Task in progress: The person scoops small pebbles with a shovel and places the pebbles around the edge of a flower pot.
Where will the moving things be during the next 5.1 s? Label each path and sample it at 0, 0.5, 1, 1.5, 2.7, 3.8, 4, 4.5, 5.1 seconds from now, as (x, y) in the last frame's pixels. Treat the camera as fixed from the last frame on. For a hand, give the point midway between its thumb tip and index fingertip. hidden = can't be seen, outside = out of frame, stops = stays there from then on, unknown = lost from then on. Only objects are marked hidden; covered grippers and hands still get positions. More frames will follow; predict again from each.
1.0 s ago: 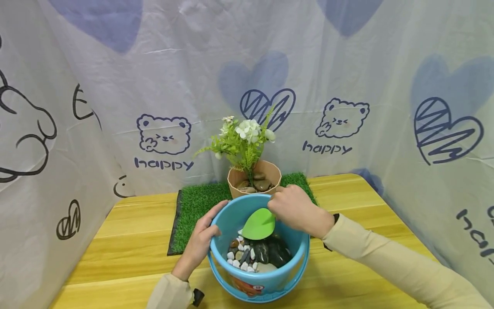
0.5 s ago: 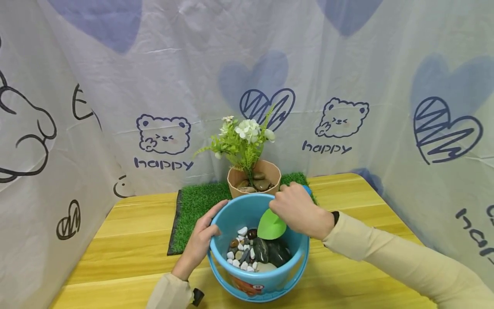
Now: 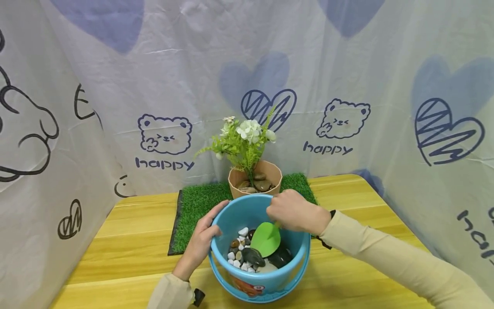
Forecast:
green toy shovel with yellow handle: (267, 237) (254, 244) (252, 244) (250, 233) (262, 218) (265, 191) (264, 184) (262, 180) (265, 182)
large dark gray oval pebble: (253, 257) (239, 259) (238, 257) (234, 244) (247, 223) (257, 197) (255, 187) (253, 184) (261, 190)
right hand: (274, 213) (266, 229) (260, 231) (262, 222) (276, 211) (277, 188) (276, 183) (272, 180) (273, 176)

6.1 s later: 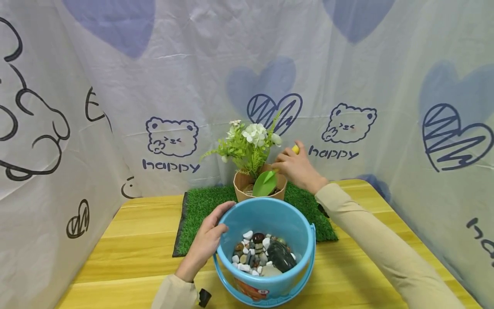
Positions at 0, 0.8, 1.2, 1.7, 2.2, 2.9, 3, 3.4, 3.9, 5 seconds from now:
green toy shovel with yellow handle: (267, 182) (272, 180) (270, 174) (269, 174) (269, 174) (267, 188) (265, 189) (264, 197) (264, 204) (268, 215)
right hand: (272, 170) (281, 169) (282, 166) (282, 169) (284, 174) (282, 188) (281, 190) (279, 197) (279, 203) (285, 217)

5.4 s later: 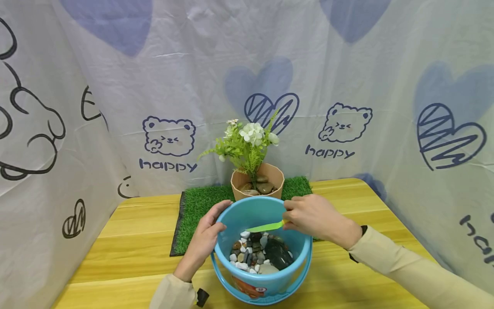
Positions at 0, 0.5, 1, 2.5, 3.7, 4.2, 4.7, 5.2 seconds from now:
green toy shovel with yellow handle: (268, 227) (271, 238) (268, 236) (255, 215) (261, 205) (265, 190) (267, 182) (268, 183)
dark red round pebble: (255, 237) (255, 237) (256, 234) (239, 212) (256, 203) (260, 187) (263, 180) (272, 179)
right hand: (282, 223) (284, 229) (281, 226) (271, 210) (275, 199) (277, 188) (277, 183) (281, 188)

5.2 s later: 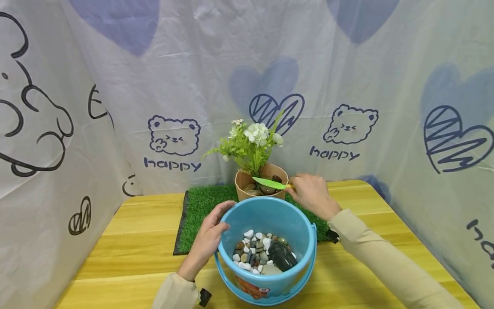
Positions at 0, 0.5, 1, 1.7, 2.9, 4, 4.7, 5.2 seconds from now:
green toy shovel with yellow handle: (272, 184) (273, 183) (272, 183) (275, 182) (271, 185) (262, 214) (262, 239) (258, 240)
dark red round pebble: (276, 179) hidden hidden hidden hidden (278, 190) stops
right hand: (285, 188) (285, 188) (283, 189) (281, 190) (283, 194) (280, 216) (277, 232) (273, 232)

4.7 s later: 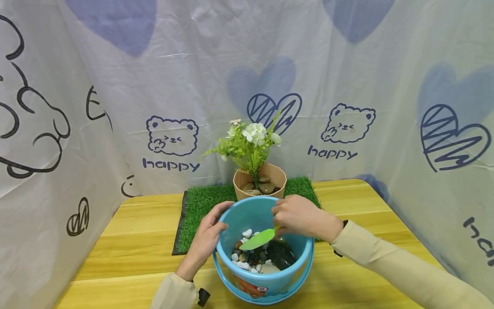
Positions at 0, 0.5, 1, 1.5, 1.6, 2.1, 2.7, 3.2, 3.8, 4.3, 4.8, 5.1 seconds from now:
green toy shovel with yellow handle: (260, 239) (257, 239) (253, 241) (253, 237) (252, 235) (253, 225) (256, 218) (261, 213) (266, 197) (266, 189) stops
small orange-brown pebble: (238, 245) (238, 245) (237, 243) (233, 240) (233, 238) (230, 228) (235, 218) (258, 211) (263, 196) (262, 187) stops
right hand: (276, 232) (271, 231) (267, 231) (267, 228) (268, 226) (268, 219) (272, 214) (277, 210) (280, 199) (277, 194) (276, 188) (275, 189)

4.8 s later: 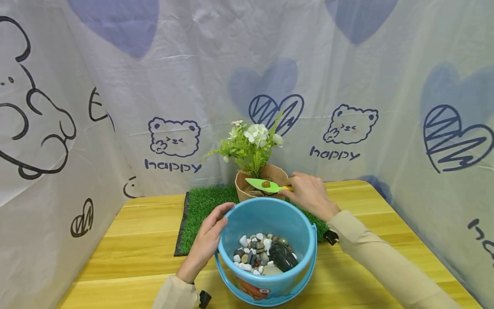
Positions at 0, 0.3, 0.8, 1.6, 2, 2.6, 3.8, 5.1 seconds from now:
green toy shovel with yellow handle: (269, 186) (268, 187) (270, 185) (272, 184) (272, 184) (272, 184) (285, 182) (317, 211)
right hand: (278, 189) (277, 190) (280, 193) (281, 192) (282, 194) (282, 193) (293, 194) (322, 228)

